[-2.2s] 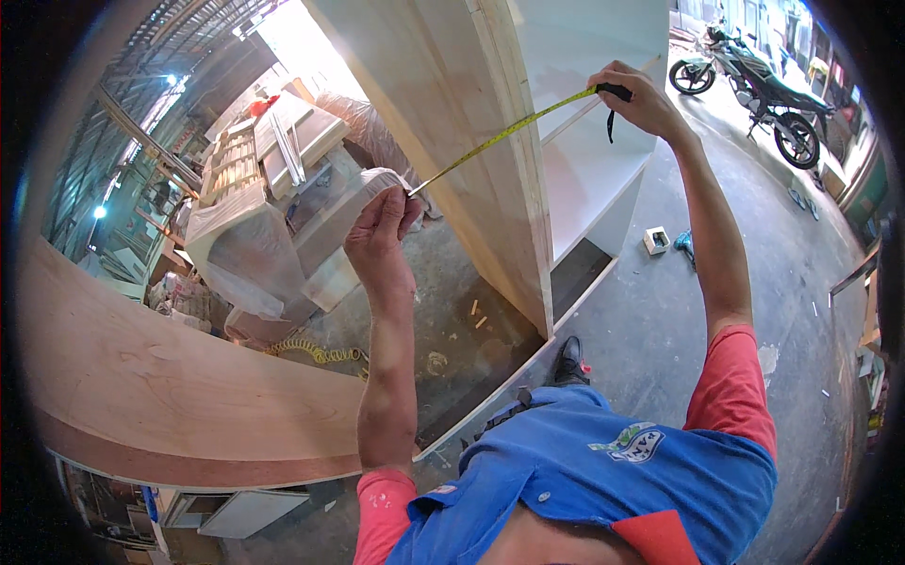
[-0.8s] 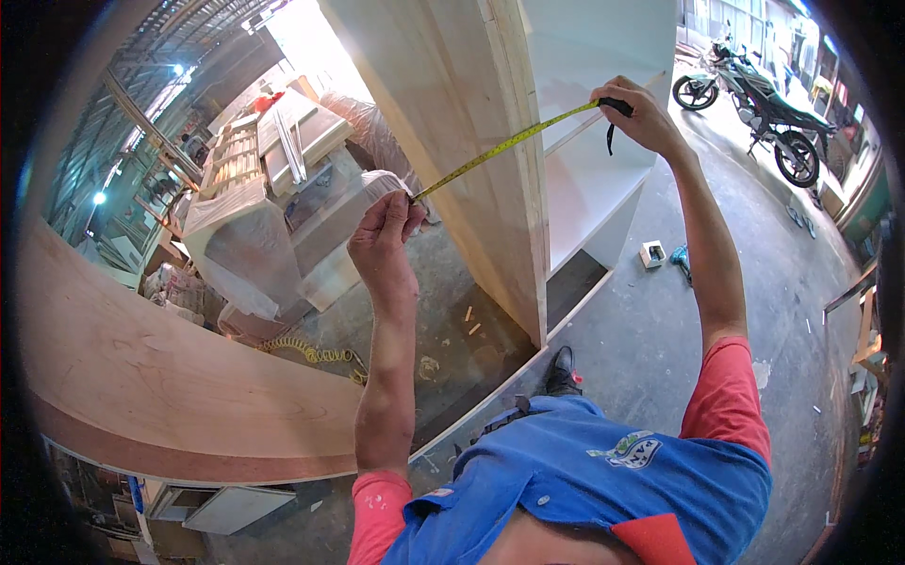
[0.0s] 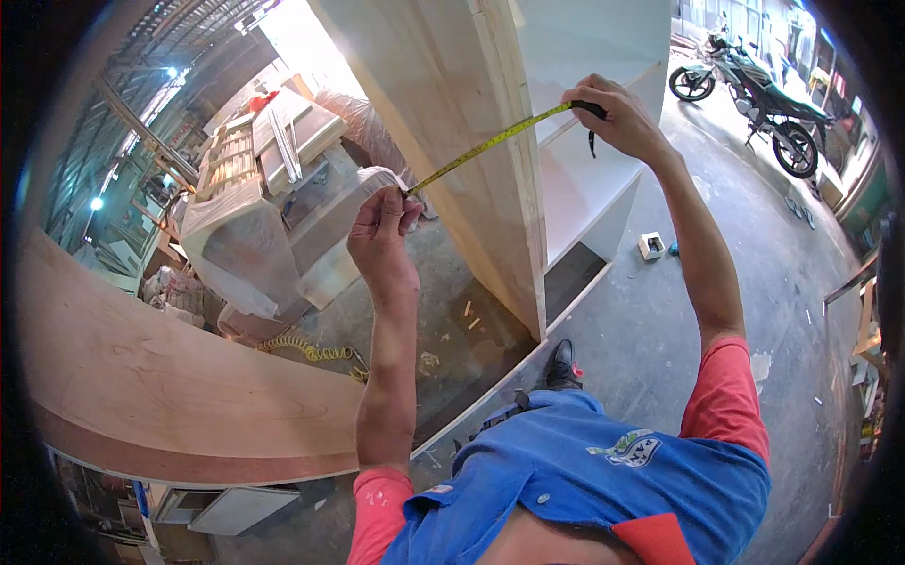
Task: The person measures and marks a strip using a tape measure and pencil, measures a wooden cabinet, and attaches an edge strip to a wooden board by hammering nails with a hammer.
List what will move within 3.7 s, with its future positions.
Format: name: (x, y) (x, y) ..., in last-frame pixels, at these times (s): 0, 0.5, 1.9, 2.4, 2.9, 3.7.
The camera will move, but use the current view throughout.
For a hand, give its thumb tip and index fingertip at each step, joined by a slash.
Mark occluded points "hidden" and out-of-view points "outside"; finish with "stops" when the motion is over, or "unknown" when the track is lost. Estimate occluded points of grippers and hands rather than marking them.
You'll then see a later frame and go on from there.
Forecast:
black tape measure with yellow blade: (588, 110) (563, 119) (562, 121) (558, 120) (554, 121) (549, 118)
left hand: (390, 193)/(394, 189) (391, 192)/(394, 186) (394, 197)/(393, 191) (388, 209)/(387, 203) stops
right hand: (580, 110)/(569, 100) (554, 120)/(541, 107) (555, 123)/(544, 112) (548, 122)/(536, 111) (539, 125)/(535, 113) (525, 126)/(531, 111)

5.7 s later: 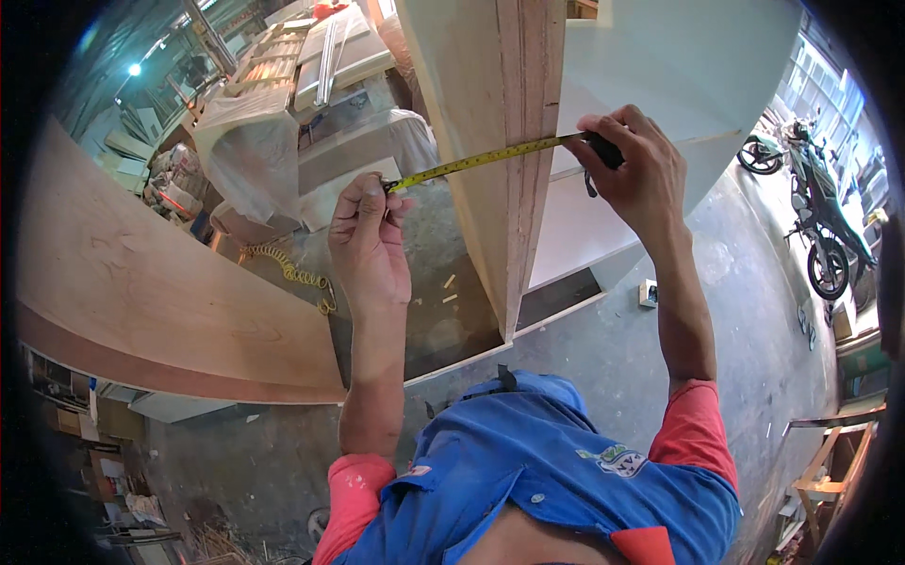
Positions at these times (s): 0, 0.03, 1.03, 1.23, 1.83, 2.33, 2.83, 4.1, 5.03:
black tape measure with yellow blade: (602, 150) (604, 150) (614, 143) (615, 143) (614, 146) (615, 148) (587, 215) hidden hidden
left hand: (373, 188)/(376, 178) (371, 188)/(375, 177) (387, 188)/(388, 176) (383, 184)/(390, 177) (497, 164)/(492, 153) (495, 164)/(497, 164) (465, 244)/(468, 247) outside outside
right hand: (571, 143)/(588, 128) (571, 143)/(588, 128) (585, 139)/(598, 125) (585, 140)/(598, 127) (583, 141)/(598, 129) (584, 143)/(597, 131) (563, 219)/(561, 195) (483, 454)/(485, 443) outside

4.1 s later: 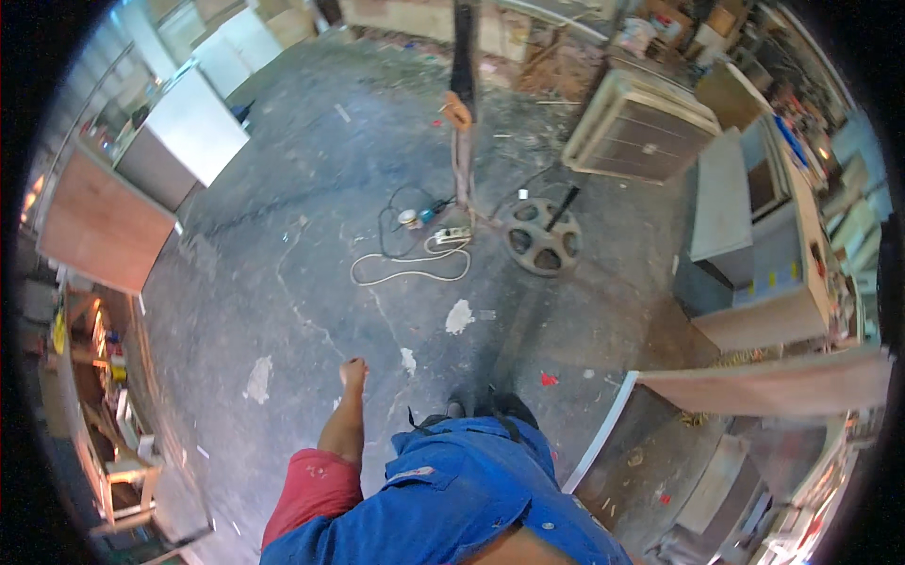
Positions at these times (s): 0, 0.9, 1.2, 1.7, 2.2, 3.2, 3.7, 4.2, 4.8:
left hand: (360, 362)/(364, 366) (313, 337)/(316, 336) (261, 263)/(264, 264) (270, 211)/(272, 218) (266, 151)/(265, 156) (308, 56)/(309, 59) (305, 60)/(305, 62) (320, 27)/(320, 29) outside
right hand: (537, 485)/(540, 489) (441, 234)/(450, 239) (418, 266)/(429, 272) (347, 128)/(359, 134) (332, 97)/(343, 101) (367, 33)/(373, 39) (366, 41)/(370, 46) (366, 35)/(368, 39) (369, 25)/(368, 28)

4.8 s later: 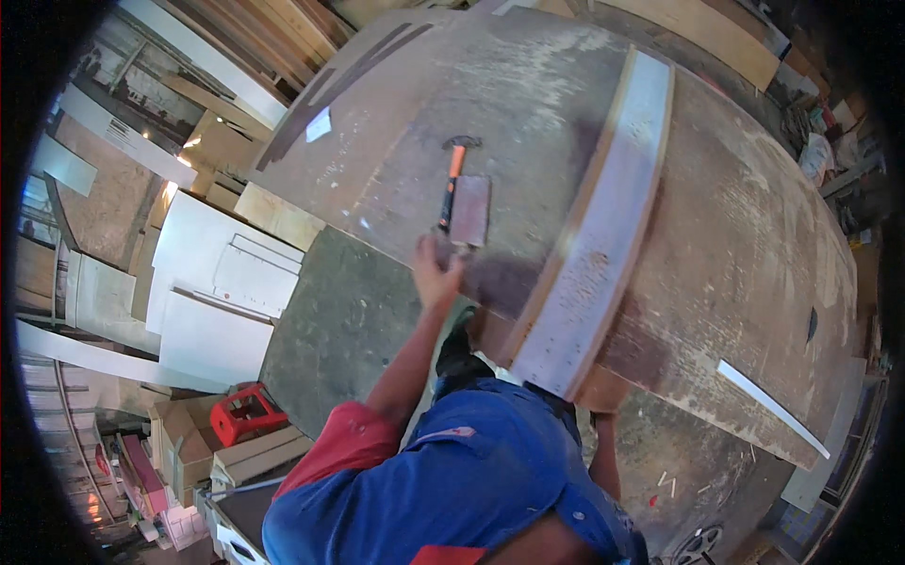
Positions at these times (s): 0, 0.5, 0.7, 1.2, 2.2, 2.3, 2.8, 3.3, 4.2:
black tape measure with yellow blade: hidden hidden hidden (494, 309) (503, 235) stops
long white-faced wooden strip: (778, 410) (778, 410) (778, 410) (778, 410) (778, 410) (778, 410) (778, 410) (778, 410) (758, 404)
claw hammer with orange and black handle: (454, 177) (463, 160) (434, 156) (410, 130) (412, 138) stops
purple sanding block: (471, 210) (484, 194) (454, 191) (426, 151) (419, 159) stops
left hand: (453, 260)/(429, 238) (485, 229)/(472, 191) (472, 228)/(458, 188) (434, 173)/(419, 148) (557, 284)/(569, 257) (583, 293)/(596, 266) (596, 283)/(603, 250) (592, 284)/(599, 254) (662, 374)/(644, 370)
right hand: (594, 404)/(592, 409) (500, 451)/(499, 462) (496, 429)/(497, 442) (477, 304)/(491, 298) (560, 443)/(572, 440) (545, 468)/(550, 467) (469, 486)/(465, 484) (578, 494)/(572, 493) (776, 419)/(783, 406)

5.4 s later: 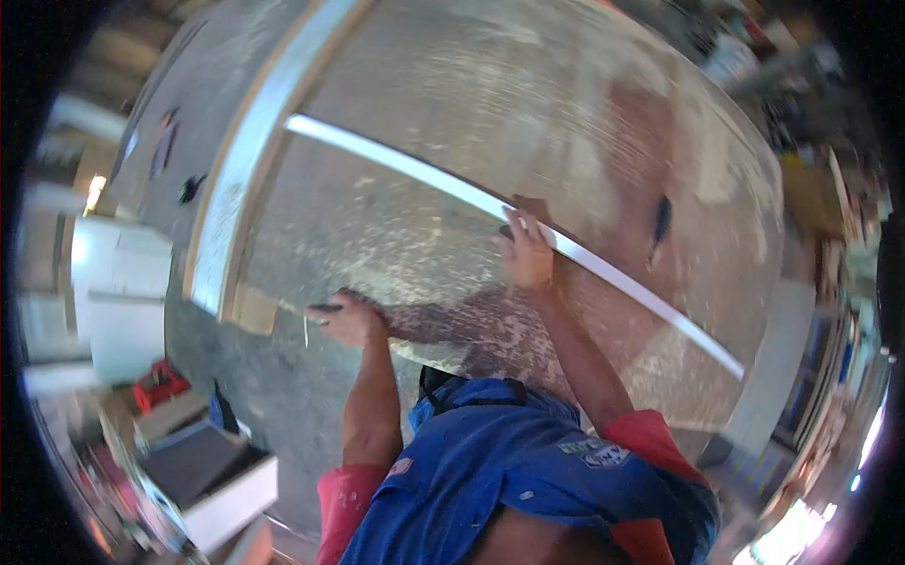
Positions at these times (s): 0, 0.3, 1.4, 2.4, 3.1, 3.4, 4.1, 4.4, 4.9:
long white-faced wooden strip: (534, 229) (565, 244) (579, 212) (511, 265) (490, 253) (468, 274) (485, 319) (523, 343) (518, 339)
left hand: (334, 296)/(309, 310) (329, 294)/(303, 308) (329, 293)/(305, 308) (336, 293)/(310, 308) (346, 303)/(309, 299) (272, 293)/(272, 282) (222, 149)/(222, 142) (293, 85)/(292, 73) (288, 107)/(287, 91)
right hand: (509, 236)/(516, 213) (611, 301)/(624, 285) (654, 258)/(660, 245) (602, 350)/(611, 336) (541, 301)/(547, 274) (561, 335)/(564, 316) (461, 315)/(492, 306) stops

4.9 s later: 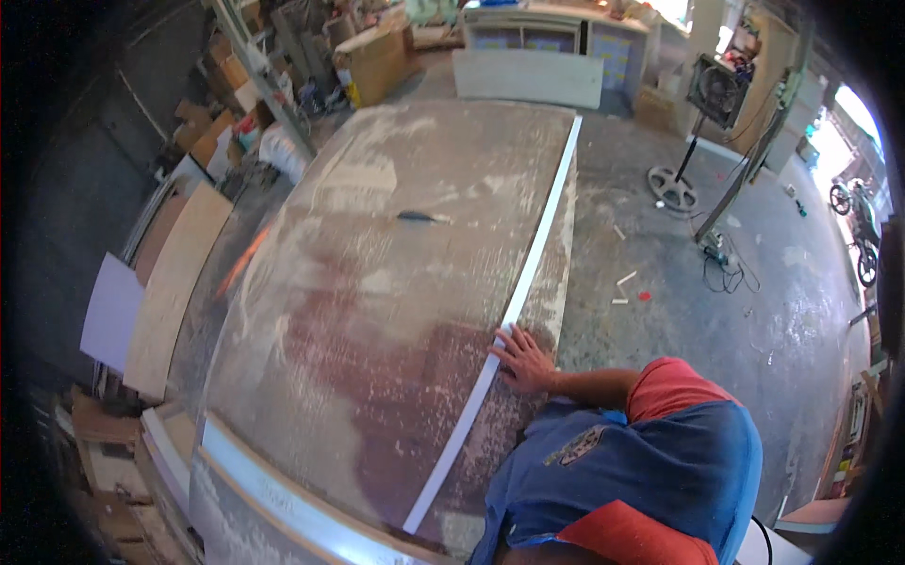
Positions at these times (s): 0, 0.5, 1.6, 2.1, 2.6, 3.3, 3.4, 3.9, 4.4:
black tape measure with yellow blade: hidden (473, 512) hidden outside outside hidden hidden outside hidden
long white-faced wooden strip: (509, 322) (493, 358) outside hidden hidden hidden hidden hidden hidden
left hand: (326, 507)/(313, 509) (474, 493)/(462, 497) (661, 511)/(658, 508) outside/(666, 564) outside unknown
right hand: (503, 372)/(493, 347) (504, 371)/(488, 352) outside unknown

